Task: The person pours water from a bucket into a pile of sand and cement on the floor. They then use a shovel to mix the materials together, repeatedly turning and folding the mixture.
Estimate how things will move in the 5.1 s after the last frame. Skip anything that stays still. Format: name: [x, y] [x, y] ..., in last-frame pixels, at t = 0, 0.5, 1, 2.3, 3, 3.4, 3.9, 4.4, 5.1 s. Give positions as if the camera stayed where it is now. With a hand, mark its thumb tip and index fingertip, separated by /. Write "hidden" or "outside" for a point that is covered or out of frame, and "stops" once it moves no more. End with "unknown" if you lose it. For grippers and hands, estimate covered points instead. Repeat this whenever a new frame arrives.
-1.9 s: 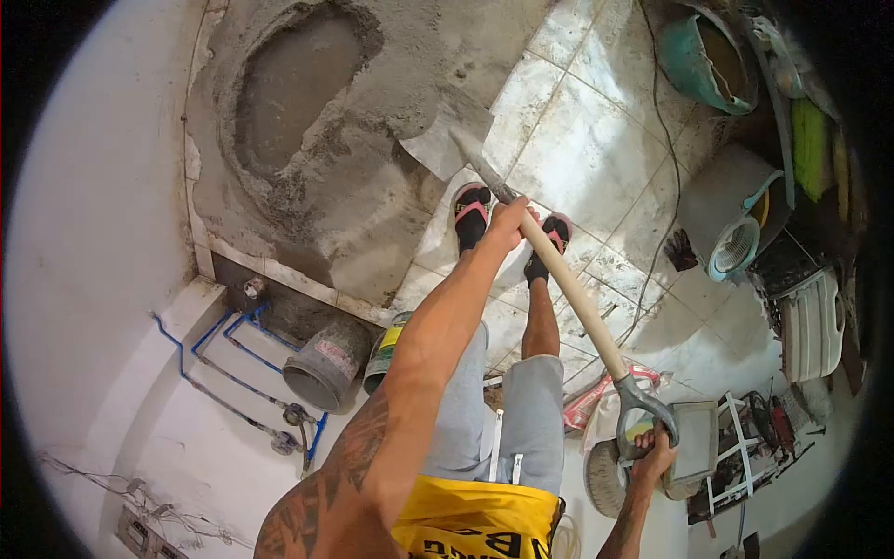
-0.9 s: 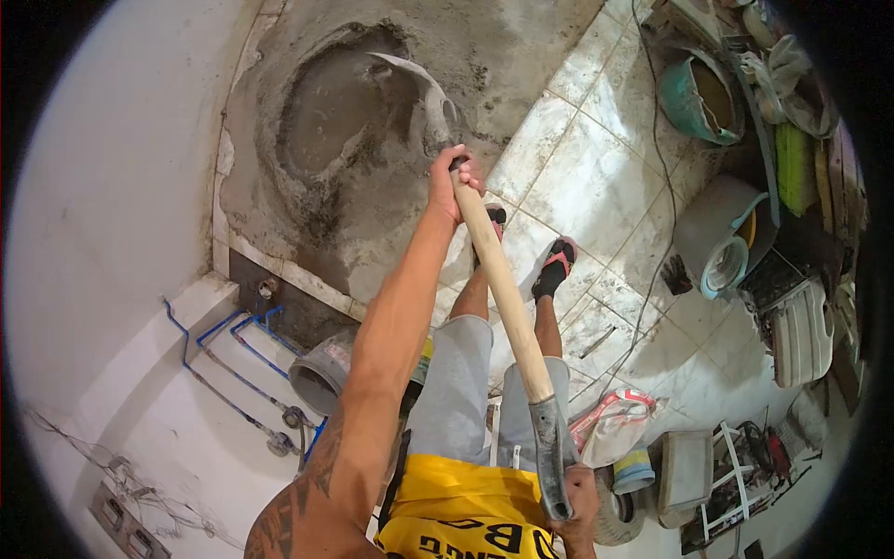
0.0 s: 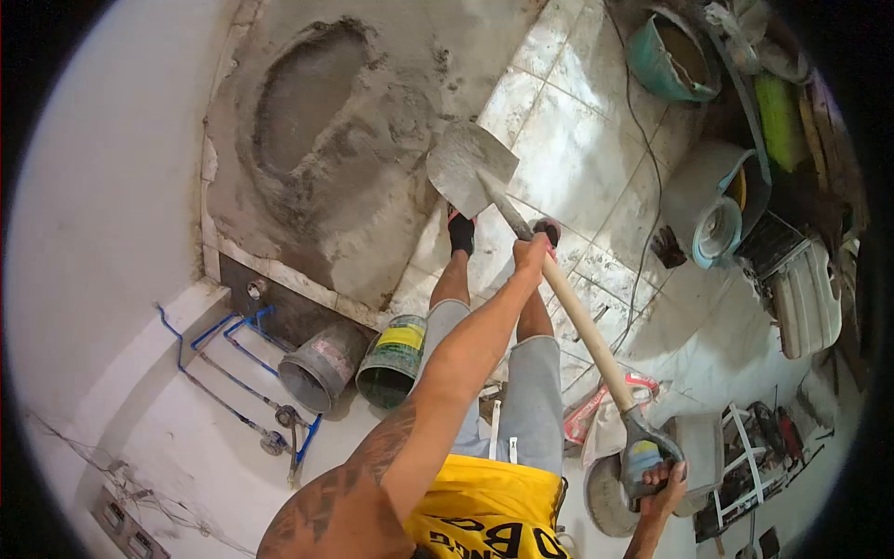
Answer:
shovel with wooden shaft and grey D-handle: [556, 279] [506, 240] [469, 206] [530, 316] [470, 269] [429, 239] [418, 241] [523, 310] [511, 241]
left hand: [546, 231]/[546, 240] [494, 201]/[493, 208] [467, 162]/[469, 171] [528, 278]/[524, 281] [462, 215]/[463, 220] [433, 174]/[435, 182] [413, 159]/[416, 170] [531, 263]/[523, 270] [510, 202]/[502, 209]
right hand: [683, 459]/[673, 457] [658, 393]/[645, 402] [640, 467]/[617, 463] [629, 472]/[610, 481] [597, 456]/[577, 454] [533, 506]/[533, 484] [475, 480]/[492, 465] [585, 477]/[575, 482] [612, 408]/[600, 417]

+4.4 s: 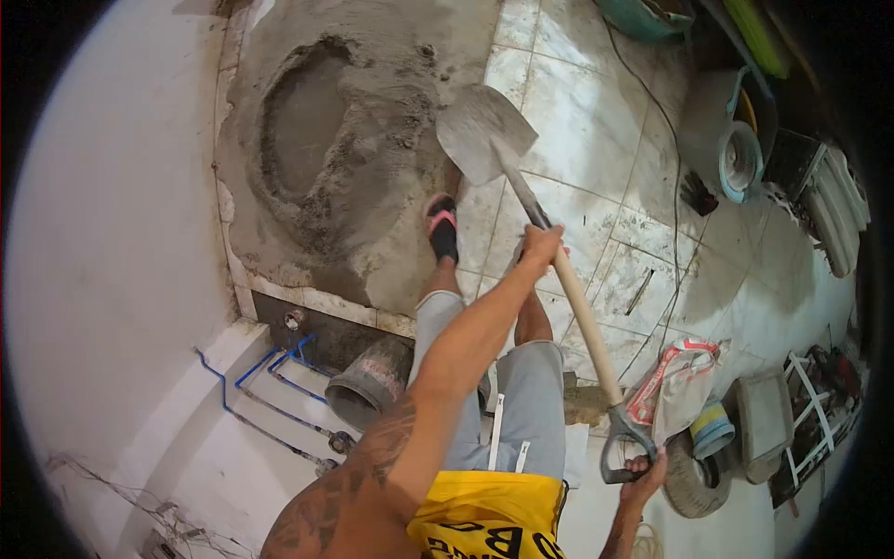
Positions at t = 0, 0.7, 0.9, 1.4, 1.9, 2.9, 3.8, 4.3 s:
shovel with wooden shaft and grey D-handle: [566, 274] [537, 206] [506, 180] [444, 143] [379, 146] [548, 222] [411, 148] [414, 190]
left hand: [563, 224]/[556, 233] [527, 170]/[521, 180] [495, 144]/[494, 152] [445, 105]/[447, 113] [382, 93]/[380, 102] [527, 182]/[528, 188] [408, 109]/[409, 119] [399, 133]/[405, 145]
right hand: [665, 450]/[654, 458] [682, 362]/[671, 376] [663, 339]/[651, 352] [605, 397]/[595, 403] [450, 424]/[472, 406] [711, 361]/[700, 373] [632, 468]/[653, 449] [576, 485]/[591, 476]

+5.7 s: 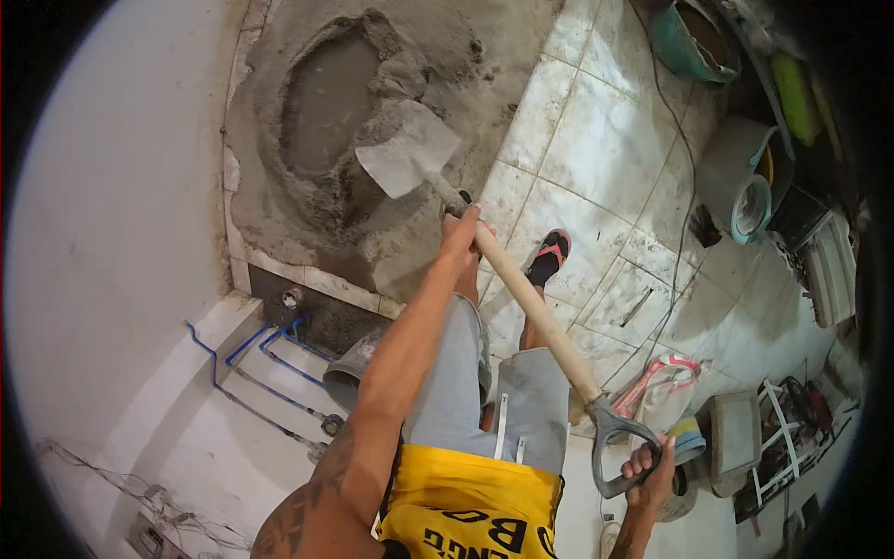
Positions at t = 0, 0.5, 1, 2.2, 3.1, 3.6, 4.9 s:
shovel with wooden shaft and grey D-handle: [494, 253] [462, 267] [554, 300] [465, 276] [581, 191] [468, 136] [420, 120]
left hand: [478, 207]/[479, 215] [433, 211]/[420, 220] [546, 262]/[545, 266] [438, 223]/[425, 231] [588, 144]/[580, 150] [484, 99]/[475, 103] [418, 77]/[419, 86]
right hand: [678, 438]/[656, 440] [655, 439]/[631, 442] [681, 455]/[671, 460] [636, 423]/[612, 432] [587, 365]/[577, 376] [476, 275]/[475, 292] [465, 301]/[483, 309]

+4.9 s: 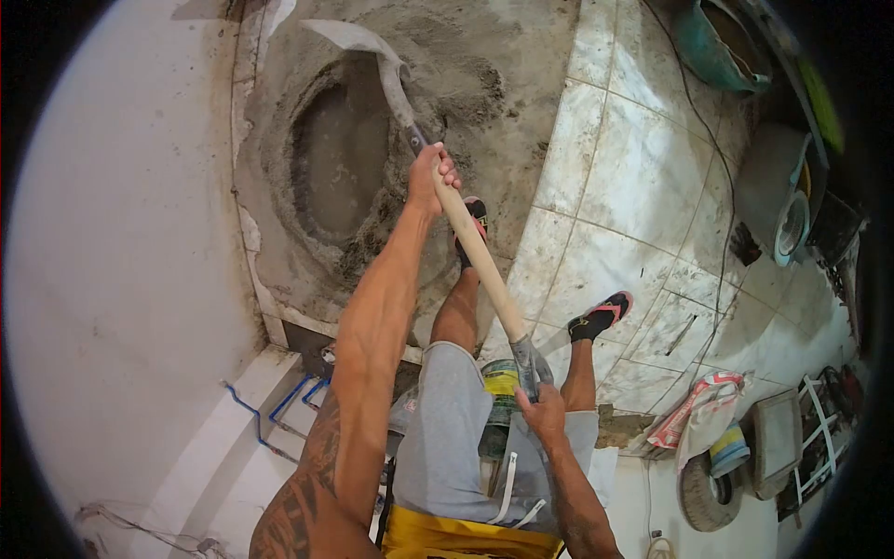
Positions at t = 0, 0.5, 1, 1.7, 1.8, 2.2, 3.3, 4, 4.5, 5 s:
shovel with wooden shaft and grey D-handle: [450, 198] [518, 249] [527, 269] [466, 271] [456, 277] [435, 285] [474, 224] [458, 243] [519, 190] [540, 122]
left hand: [440, 144]/[442, 154] [530, 197]/[523, 204] [545, 235]/[537, 230] [476, 233]/[469, 228] [468, 242]/[460, 239] [440, 242]/[434, 244] [490, 191]/[480, 191] [458, 201]/[453, 204] [515, 139]/[507, 141] [533, 89]/[520, 87]
right hand: [517, 390]/[535, 393] [528, 406]/[541, 394] [490, 377]/[496, 377] [452, 402]/[458, 401] [449, 410]/[459, 409] [457, 410]/[475, 409] [469, 341]/[476, 342] [498, 388]/[512, 383] [578, 364]/[593, 358] [572, 259]/[582, 266]

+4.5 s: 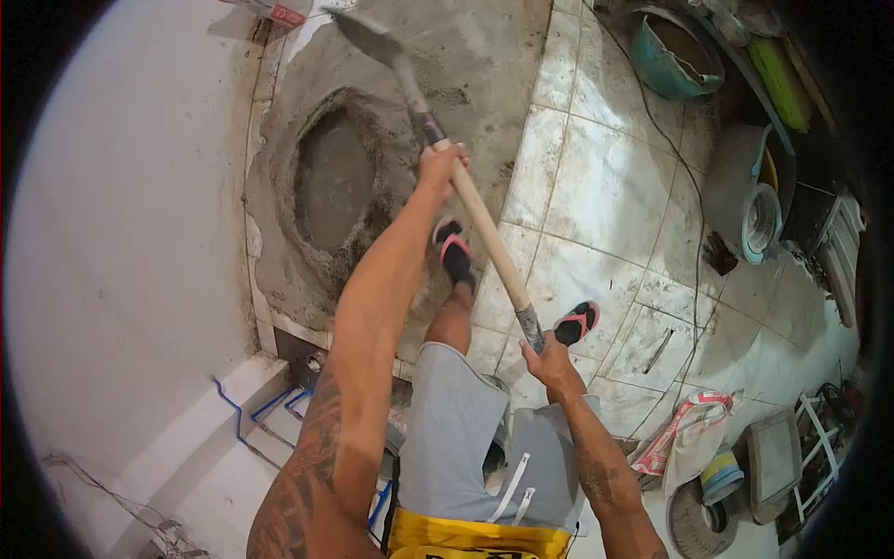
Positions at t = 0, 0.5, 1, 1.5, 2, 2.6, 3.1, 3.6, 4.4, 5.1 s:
shovel with wooden shaft and grey D-handle: [462, 183] [498, 139] [469, 125] [433, 118] [447, 83] [478, 68] [420, 47] [389, 50] [530, 98] [440, 67]
left hand: [460, 144]/[455, 147] [496, 113]/[486, 112] [461, 102]/[452, 107] [421, 98]/[420, 103] [428, 61]/[427, 68] [466, 52]/[462, 58] [403, 45]/[403, 49] [362, 57]/[366, 61] [516, 76]/[508, 82] [425, 57]/[427, 61]
right hand: [525, 345]/[543, 343] [521, 253]/[534, 262] [547, 231]/[566, 236] [565, 211]/[584, 200] [598, 170]/[619, 167] [564, 128]/[578, 136] [546, 46]/[564, 49] [539, 27]/[540, 12] [605, 192]/[618, 198] [571, 108]/[588, 106]

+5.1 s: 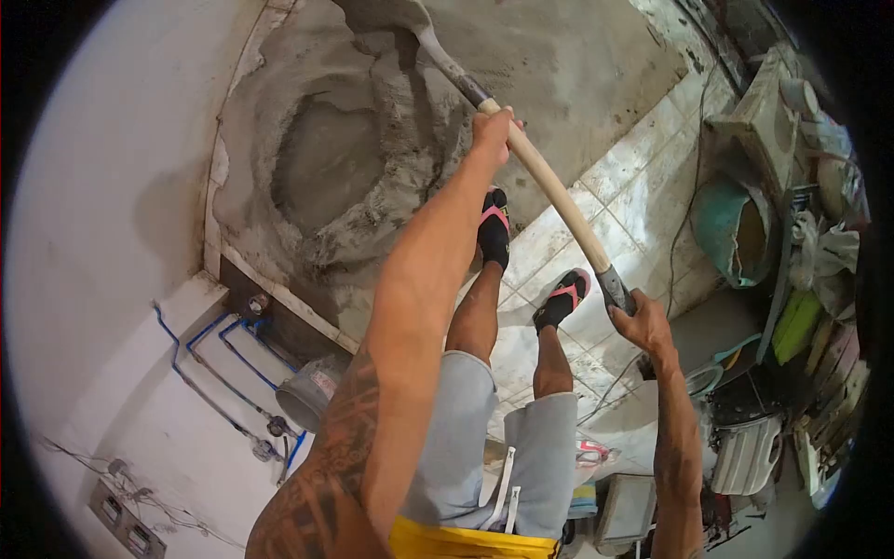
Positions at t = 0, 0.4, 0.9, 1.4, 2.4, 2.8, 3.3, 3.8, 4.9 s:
shovel with wooden shaft and grey D-handle: [521, 147] [501, 181] [484, 244] [588, 244] [516, 230] [481, 240] [480, 206] [531, 73] [458, 49]
left hand: [510, 109]/[508, 111] [486, 134]/[483, 139] [466, 186]/[461, 191] [596, 207]/[585, 203] [519, 189]/[512, 191] [480, 193]/[476, 196] [453, 143]/[450, 154] [517, 41]/[511, 48] [420, 36]/[420, 42]
right hand: [614, 310]/[629, 306] [600, 356]/[621, 351] [574, 393]/[595, 382] [590, 384]/[599, 387] [547, 391]/[562, 376] [537, 407]/[557, 389] [593, 373]/[615, 376] [616, 209]/[633, 213] [673, 131]/[690, 117]

